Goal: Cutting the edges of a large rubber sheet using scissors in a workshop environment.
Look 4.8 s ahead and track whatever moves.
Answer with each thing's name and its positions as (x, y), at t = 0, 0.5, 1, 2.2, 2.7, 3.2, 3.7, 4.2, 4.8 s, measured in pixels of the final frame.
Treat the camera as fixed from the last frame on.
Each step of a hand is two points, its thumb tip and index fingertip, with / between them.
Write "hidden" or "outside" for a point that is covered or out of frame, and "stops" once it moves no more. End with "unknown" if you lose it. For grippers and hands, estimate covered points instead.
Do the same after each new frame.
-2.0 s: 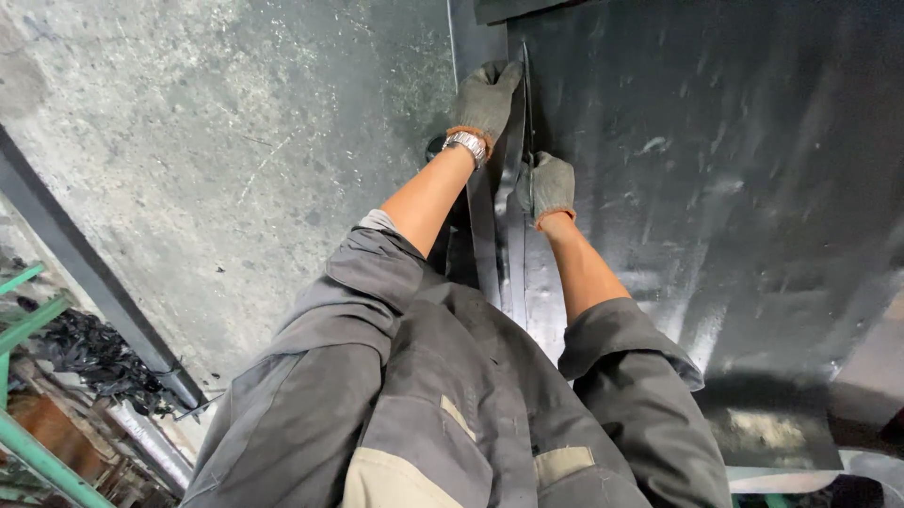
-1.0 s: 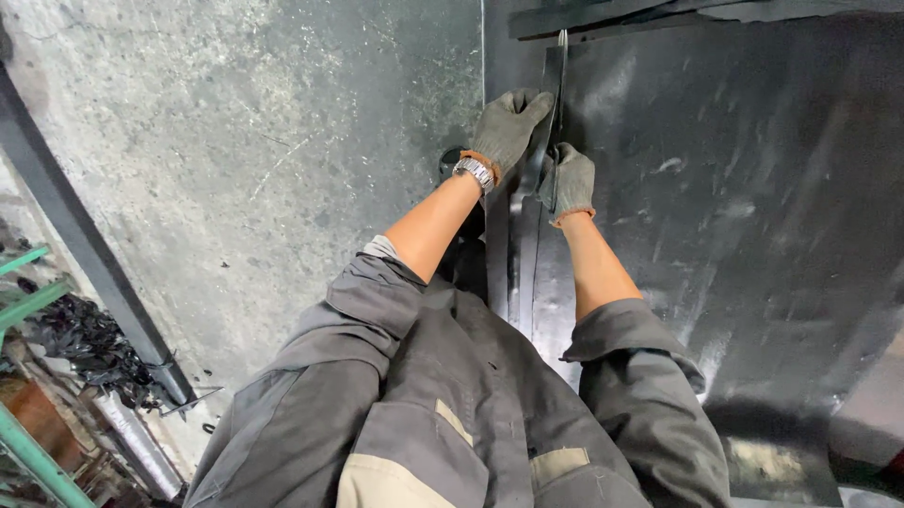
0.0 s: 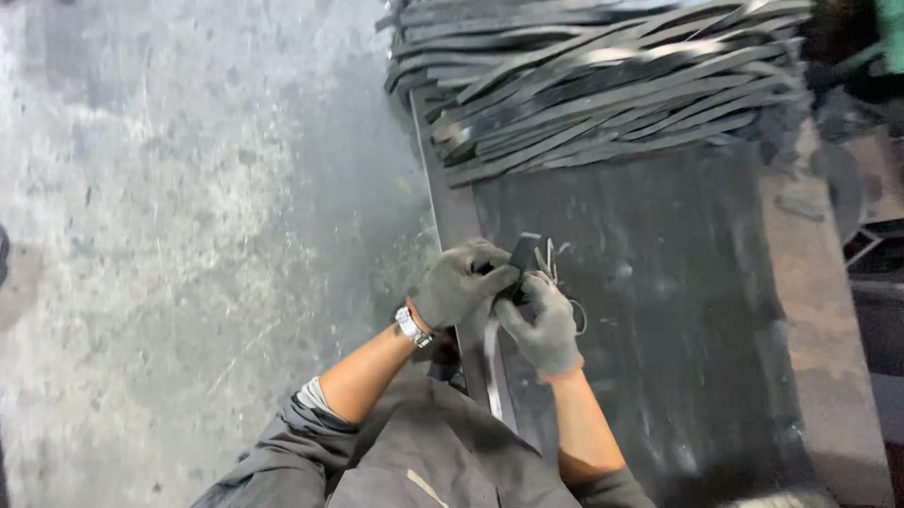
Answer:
metal scissors: (554, 279) (554, 279) (554, 279) (554, 279) (642, 357) (662, 337) (788, 452) (732, 454) (658, 457)
long black rubber strip: (492, 346) (542, 317) (611, 270) (693, 170) hidden hidden hidden hidden hidden
left hand: (509, 273)/(511, 265) (536, 348)/(538, 335) (417, 292)/(417, 280) (511, 226)/(497, 226) (469, 214)/(460, 217) (583, 379)/(590, 361) (624, 497)/(642, 487) outside (619, 429)/(579, 402)
right hand: (508, 304)/(517, 283) (632, 222)/(627, 212) outside (665, 302)/(675, 304) (577, 340)/(589, 347) (604, 299)/(593, 304) (693, 369)/(680, 373) outside (583, 413)/(571, 431)

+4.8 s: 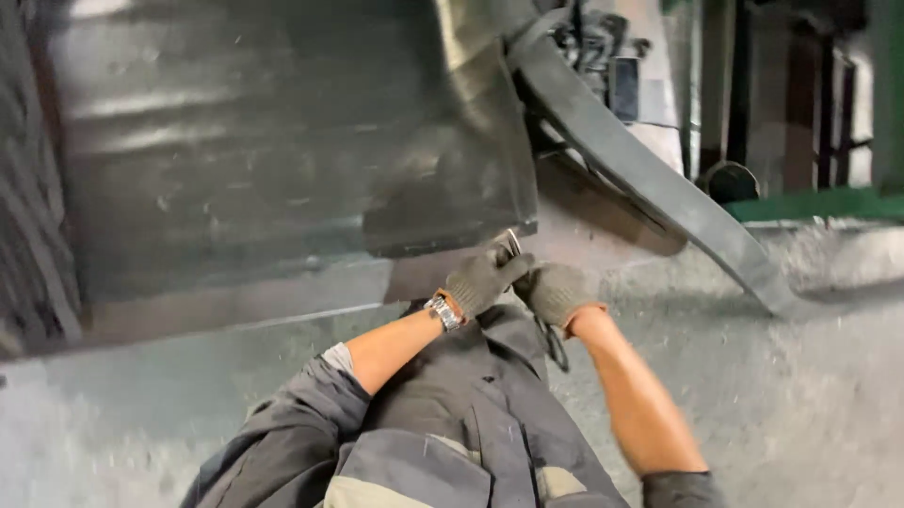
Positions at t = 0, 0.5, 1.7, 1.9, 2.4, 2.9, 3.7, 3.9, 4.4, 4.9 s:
metal scissors: (525, 277) (474, 332) (428, 274) (423, 274) (389, 269) (391, 268) (388, 268) (381, 269) (395, 267) (399, 268)
large black rubber sheet: (282, 120) (333, 197) (400, 150) (406, 162) (392, 173) stops
left hand: (532, 264)/(504, 281) (456, 279)/(461, 295) (440, 262)/(449, 261) (431, 259)/(440, 259) (416, 261)/(427, 266) (414, 262)/(421, 271) (414, 263)/(423, 267) stops
right hand: (516, 282)/(534, 295) (512, 328)/(512, 320) (488, 278)/(509, 278) (479, 280)/(504, 281) (447, 278)/(479, 264) (450, 278)/(481, 271) (446, 278)/(475, 269) (439, 281)/(470, 271) (461, 281)/(479, 276) (464, 282)/(482, 271)

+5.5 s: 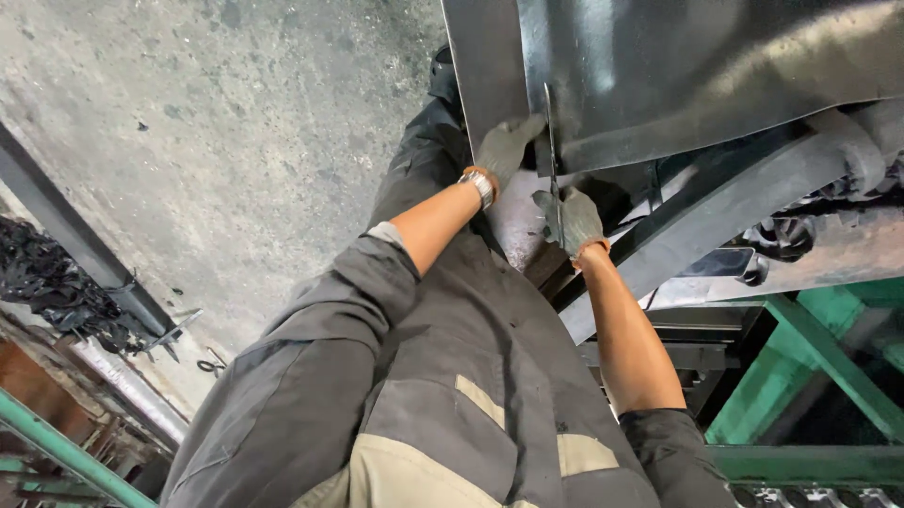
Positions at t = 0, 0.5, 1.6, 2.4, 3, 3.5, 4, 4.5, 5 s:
metal scissors: (552, 167) (550, 169) (555, 153) (554, 129) (547, 147) (550, 139) (547, 122) (548, 128) (554, 104)
large black rubber sheet: (692, 59) (693, 63) (707, 61) (715, 55) (714, 58) (717, 56) (713, 60) (721, 64) (727, 68)
left hand: (541, 124)/(529, 133) (537, 106)/(532, 112) (540, 91)/(533, 98) (541, 113)/(540, 121) (533, 80)/(530, 90) (535, 91)/(532, 106) (535, 68)/(526, 77) (531, 72)/(530, 81) (543, 89)/(537, 103)
right hand: (536, 197)/(553, 209) (539, 202)/(556, 216) (542, 184)/(552, 195) (546, 168)/(546, 176) (539, 182)/(543, 187) (549, 176)/(545, 180) (536, 152)/(541, 163) (546, 163)/(553, 170) (549, 129)/(556, 140)

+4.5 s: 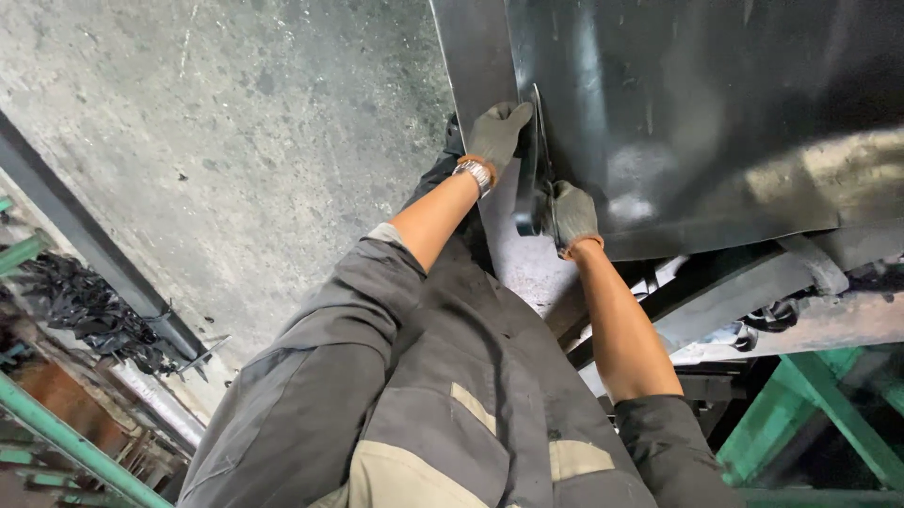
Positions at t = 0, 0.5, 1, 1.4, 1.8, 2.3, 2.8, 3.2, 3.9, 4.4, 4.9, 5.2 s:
metal scissors: (545, 158) (551, 136) (550, 146) (552, 155) (551, 123) (550, 132) (545, 140) (546, 141) (545, 126) (549, 121) (550, 123) (553, 153)
large black rubber sheet: (706, 102) (712, 106) (714, 113) (714, 107) (732, 105) (734, 111) (727, 113) (726, 118) (729, 128) (733, 134) (742, 141) (751, 129)
left hand: (529, 107)/(528, 115) (540, 122)/(535, 135) (538, 92)/(531, 99) (536, 96)/(531, 104) (545, 111)/(539, 130) (542, 121)/(537, 135) (538, 135)/(531, 149) (529, 86)/(524, 99) (533, 102)/(532, 112) (539, 91)/(534, 102) (533, 64)/(528, 75) (528, 67)/(523, 79)
right hand: (544, 191)/(550, 198) (547, 159)/(554, 169) (549, 176)/(555, 178) (549, 179)/(560, 183) (548, 153)/(555, 158) (544, 156)/(546, 172) (542, 164)/(543, 177) (542, 169)/(544, 179) (545, 156)/(546, 162) (547, 150)/(551, 159) (548, 152)/(553, 162) (545, 174)/(560, 182)

